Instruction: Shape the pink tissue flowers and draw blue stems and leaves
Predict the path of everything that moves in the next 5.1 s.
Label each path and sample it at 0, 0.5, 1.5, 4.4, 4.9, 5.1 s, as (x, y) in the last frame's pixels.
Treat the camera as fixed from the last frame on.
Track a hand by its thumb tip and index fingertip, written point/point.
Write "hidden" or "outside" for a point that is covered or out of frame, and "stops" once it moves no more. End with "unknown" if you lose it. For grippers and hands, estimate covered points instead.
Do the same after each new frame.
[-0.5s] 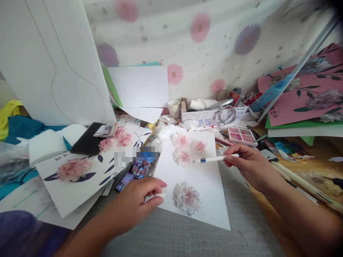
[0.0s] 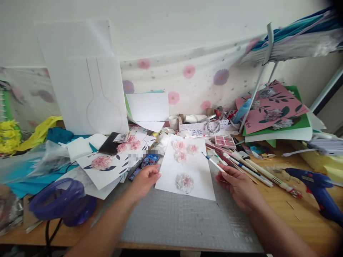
white paper sheet with tissue flowers: (186, 167) (191, 168) (190, 179) (184, 172) stops
white marker with blue band: (215, 164) (219, 175) (209, 155) (191, 161) (187, 163) (185, 161)
left hand: (163, 174)/(160, 177) (175, 158)/(174, 161) (179, 203)/(179, 202) unknown
right hand: (217, 172)/(217, 169) (219, 178)/(223, 180) (206, 160)/(206, 167) (196, 161)/(191, 161) (193, 161)/(188, 161) (192, 162)/(186, 161)

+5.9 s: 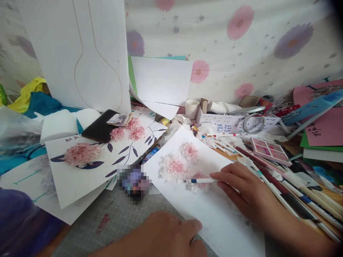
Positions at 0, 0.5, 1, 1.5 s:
white marker with blue band: (208, 181) (218, 173) (214, 182) (221, 175)
left hand: (183, 252)/(184, 255) (181, 256)/(182, 256) (189, 248)/(187, 243) (177, 256)/outside
right hand: (221, 178)/(211, 175) (228, 177)/(218, 173) (228, 180)/(219, 177) (230, 177)/(223, 174)

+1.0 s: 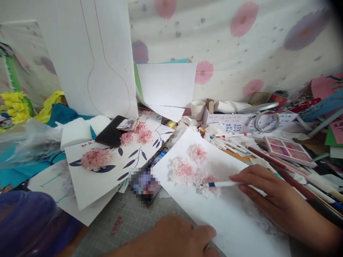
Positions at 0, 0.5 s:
white marker with blue band: (226, 184) (233, 176)
left hand: (202, 253)/(200, 248) outside

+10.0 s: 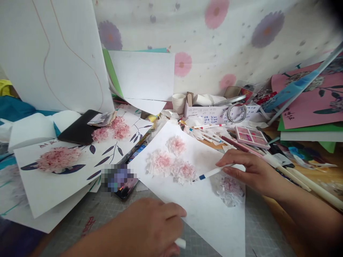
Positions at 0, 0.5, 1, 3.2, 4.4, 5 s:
white marker with blue band: (214, 171) (215, 165) (210, 170) (205, 173) (204, 170) (197, 176)
right hand: (222, 165)/(217, 166) (220, 165)/(216, 164) (218, 166)/(213, 166) (215, 170)/(211, 171) (211, 170)/(204, 169) (208, 174)/(200, 174)

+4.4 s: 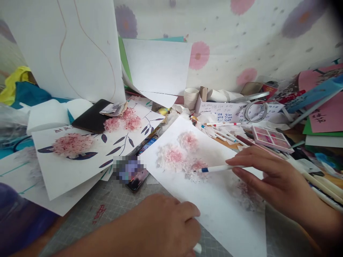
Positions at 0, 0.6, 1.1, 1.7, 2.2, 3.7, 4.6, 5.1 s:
white marker with blue band: (220, 168) (212, 173) (217, 171) (213, 173) (212, 176) (219, 168) (220, 163) (221, 161)
left hand: outside/(196, 230) (185, 253)/(184, 241) (186, 253)/(183, 243) (182, 252)/(181, 242) (191, 254)/(183, 244) (188, 250)/(181, 240) (179, 242)/(177, 238) (176, 236)/(180, 238)
right hand: (228, 169)/(221, 167) (226, 172)/(217, 171) (227, 171)/(219, 171) (226, 173)/(217, 174) (228, 174)/(216, 174) (233, 169)/(223, 167) (230, 163)/(224, 161) (229, 159)/(225, 158)

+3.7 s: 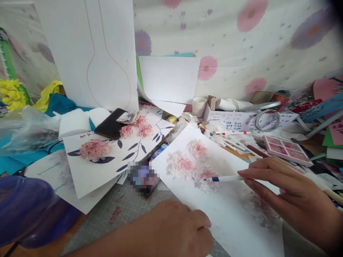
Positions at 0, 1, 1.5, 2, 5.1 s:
white marker with blue band: (232, 178) (232, 173) (233, 171) (231, 174) (220, 172)
left hand: outside/(193, 251) (191, 252)/(189, 248) (188, 245)/(192, 247) (190, 250)/(193, 247) (192, 253)/(199, 247)
right hand: (247, 180)/(236, 178) (243, 174)/(236, 172) (242, 169)/(237, 169) (241, 169)/(235, 168) (235, 170)/(227, 169)

